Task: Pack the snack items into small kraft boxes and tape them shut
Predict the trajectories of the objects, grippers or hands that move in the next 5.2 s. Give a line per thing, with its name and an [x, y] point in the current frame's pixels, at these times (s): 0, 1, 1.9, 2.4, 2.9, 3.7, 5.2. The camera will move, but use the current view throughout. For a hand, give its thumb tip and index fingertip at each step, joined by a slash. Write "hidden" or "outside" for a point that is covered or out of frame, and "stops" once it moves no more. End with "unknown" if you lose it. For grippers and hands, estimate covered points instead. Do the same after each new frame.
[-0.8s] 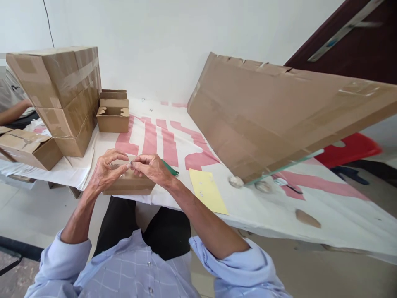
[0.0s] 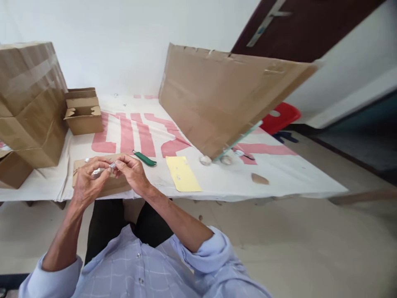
small piece of clear tape: [113, 166] [170, 156] stops
small piece of clear tape: [87, 160] [87, 160] [87, 160] [87, 160] [90, 163] [101, 145] [175, 155]
left hand: [111, 168]/[112, 172] [93, 172]/[78, 156] [94, 173]/[80, 158] [96, 178]/[80, 161] [97, 180]/[82, 163] [95, 173]/[78, 157] unknown
right hand: [114, 160]/[116, 166] [173, 157]/[173, 158] [173, 151]/[170, 155] [102, 163]/[99, 162] [91, 161]/[96, 166] [103, 144]/[104, 146] [176, 155]/[174, 157]

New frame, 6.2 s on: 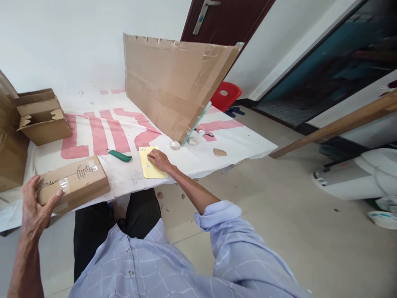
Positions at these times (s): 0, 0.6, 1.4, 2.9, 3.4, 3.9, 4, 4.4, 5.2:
small kraft box: [73, 185] [73, 185] [76, 186] [85, 191] [85, 193] [84, 191] [85, 192] [84, 191] [80, 191]
green utility knife: [120, 155] [120, 155] [120, 155] [120, 155] [120, 155] [119, 159] [119, 156] [102, 158] [94, 169]
left hand: [63, 190]/[41, 176] [62, 189]/[42, 176] [59, 197]/[37, 177] [70, 211]/[49, 190] [66, 209]/[57, 198] [67, 212]/[55, 187] [68, 212]/[56, 186] [68, 211]/[55, 184] [73, 213]/[56, 182]
right hand: [149, 158]/[148, 161] [150, 158]/[149, 160] [150, 160]/[147, 162] [103, 169]/[105, 166] [110, 163]/[110, 163] [124, 163]/[123, 164] [123, 157]/[123, 160] [107, 157]/[111, 158] [81, 189]/[81, 187]

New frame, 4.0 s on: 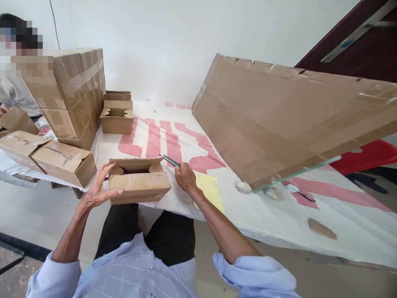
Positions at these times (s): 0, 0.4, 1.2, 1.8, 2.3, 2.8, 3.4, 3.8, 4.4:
small kraft box: [139, 180] [137, 180] [136, 178] [137, 183] [137, 179] [138, 177] [150, 175] [140, 173] [132, 172]
green utility knife: [172, 162] [173, 158] [180, 166] [190, 177] stops
left hand: [122, 190]/[117, 164] [122, 189]/[116, 162] [125, 193]/[118, 161] [122, 197]/[117, 163] [121, 196]/[117, 162] [122, 186]/[115, 158] [139, 199]/[129, 157] [137, 196]/[126, 157] [100, 181]/[104, 169]
right hand: [177, 165]/[175, 168] [180, 159]/[177, 161] [138, 177]/[137, 175] [147, 203]/[142, 207] [161, 193]/[158, 191] [154, 171]/[150, 173] [178, 172]/[179, 174] [177, 169]/[175, 170] [178, 170]/[173, 168]

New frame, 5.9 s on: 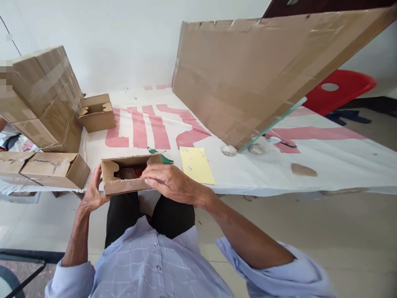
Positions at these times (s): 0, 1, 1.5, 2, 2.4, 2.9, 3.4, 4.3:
small kraft box: [130, 175] [132, 175] [118, 159] [112, 148] [112, 148] [112, 148] [112, 148] [115, 151]
red snack packet: [131, 172] [129, 176] [157, 129] [154, 172] [137, 156] [142, 168] [143, 174] [204, 121]
left hand: [115, 195]/[103, 161] [116, 196]/[105, 163] [107, 179]/[97, 154] [117, 176]/[110, 161] [128, 162]/[119, 155] [132, 167]/[126, 165] [133, 172]/[127, 169] [108, 170]/[93, 147]
right hand: [146, 180]/[141, 186] [142, 174]/[132, 171] [159, 142]/[154, 139] [159, 178]/[152, 176] [169, 160]/[153, 153] [160, 166]/[153, 163] [158, 174]/[152, 169] [210, 131]/[214, 129]

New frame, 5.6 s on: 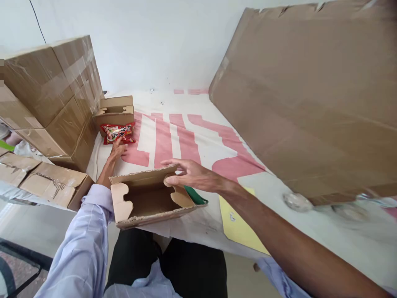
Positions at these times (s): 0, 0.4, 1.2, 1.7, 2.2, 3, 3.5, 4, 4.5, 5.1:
small kraft box: [152, 197] [135, 165] [117, 129] [112, 129] stops
small kraft box: [57, 185] [57, 185] [57, 185] [57, 185] [62, 192] [134, 208] [141, 223] [143, 226] [142, 226] [135, 217]
green utility knife: [195, 195] [195, 195] [188, 189] [186, 188] [186, 190] [187, 202] [184, 231] [162, 230] [153, 221] [212, 187]
left hand: [130, 146]/[125, 137] [107, 190]/[101, 184] [132, 140]/[122, 138] [130, 195]/[129, 156] [57, 211]/[76, 172] [108, 223]/[106, 181] [118, 241]/[106, 204] [121, 242]/[116, 206] [121, 242]/[116, 202] [114, 239]/[103, 188]

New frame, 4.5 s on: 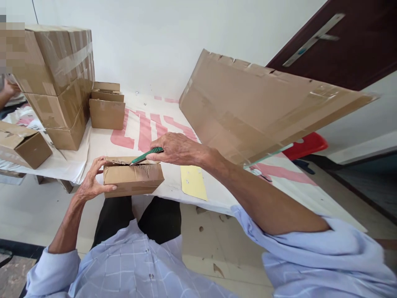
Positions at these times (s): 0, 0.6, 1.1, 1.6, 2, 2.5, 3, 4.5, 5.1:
small kraft box: [133, 176] [127, 172] [126, 171] [128, 173] [130, 171] [132, 170] [134, 171] [133, 173] [132, 174]
green utility knife: [146, 155] [178, 151] [167, 168] [167, 168] [167, 168] [167, 168] [167, 168] [167, 168] hidden
left hand: [117, 187]/[112, 164] [112, 186]/[102, 153] [110, 185]/[101, 153] [110, 183]/[106, 158] [110, 183]/[107, 155] [112, 182]/[110, 155] [125, 180]/[125, 151] [138, 152]/[133, 157] [141, 149]/[137, 154]
right hand: [145, 157]/[159, 160] [180, 154]/[178, 155] [149, 151]/[146, 140] [143, 145]/[158, 150] [145, 144]/[158, 148] [146, 137]/[156, 146] [145, 141]/[162, 144] [152, 150]/[154, 153] [149, 147]/[149, 154]

